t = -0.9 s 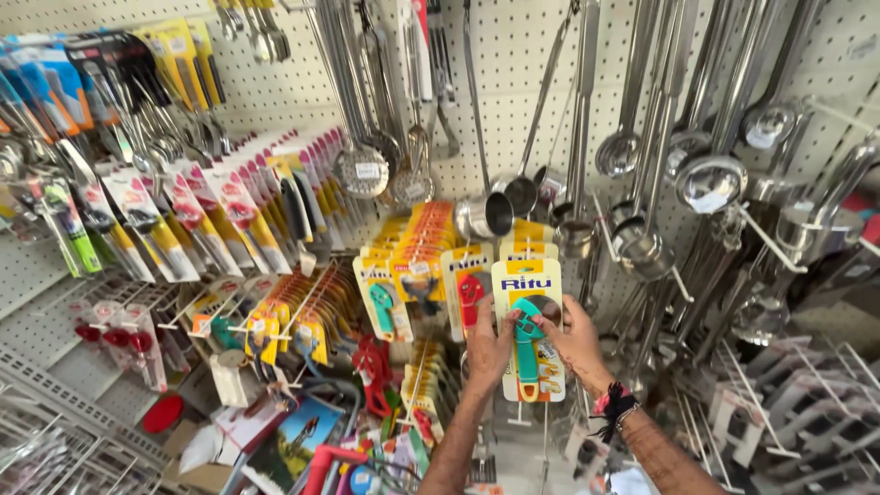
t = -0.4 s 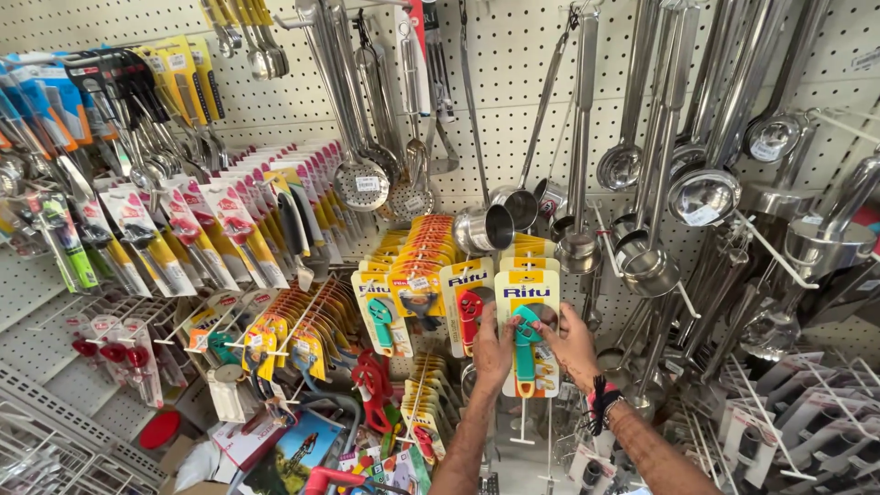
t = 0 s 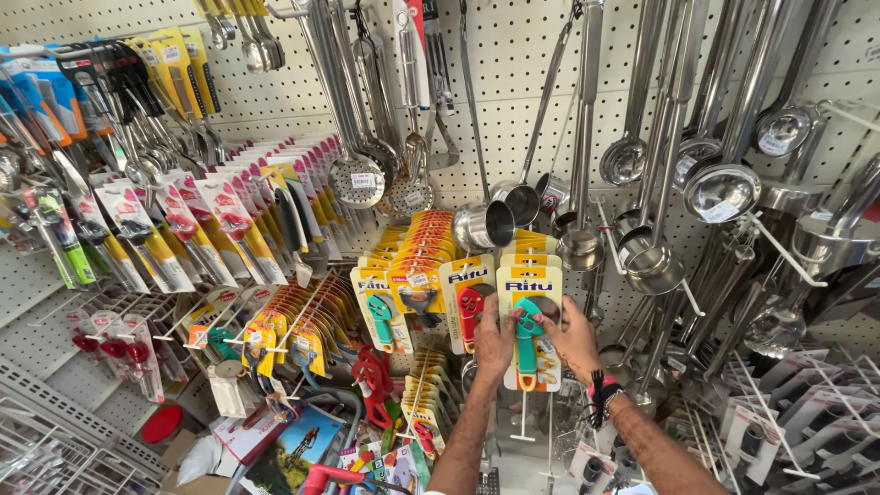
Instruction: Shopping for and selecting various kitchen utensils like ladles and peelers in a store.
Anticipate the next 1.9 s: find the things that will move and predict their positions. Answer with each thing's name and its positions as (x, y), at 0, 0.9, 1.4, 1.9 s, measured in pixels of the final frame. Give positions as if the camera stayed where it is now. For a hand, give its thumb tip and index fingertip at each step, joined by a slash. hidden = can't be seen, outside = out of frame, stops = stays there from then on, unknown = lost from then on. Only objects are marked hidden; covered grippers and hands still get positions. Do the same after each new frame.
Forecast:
left hand: (513, 313)/(500, 296) (520, 300)/(498, 289) (519, 438)/(507, 421) outside
right hand: (537, 318)/(546, 306) (539, 305)/(559, 299) (551, 418)/(560, 399) outside

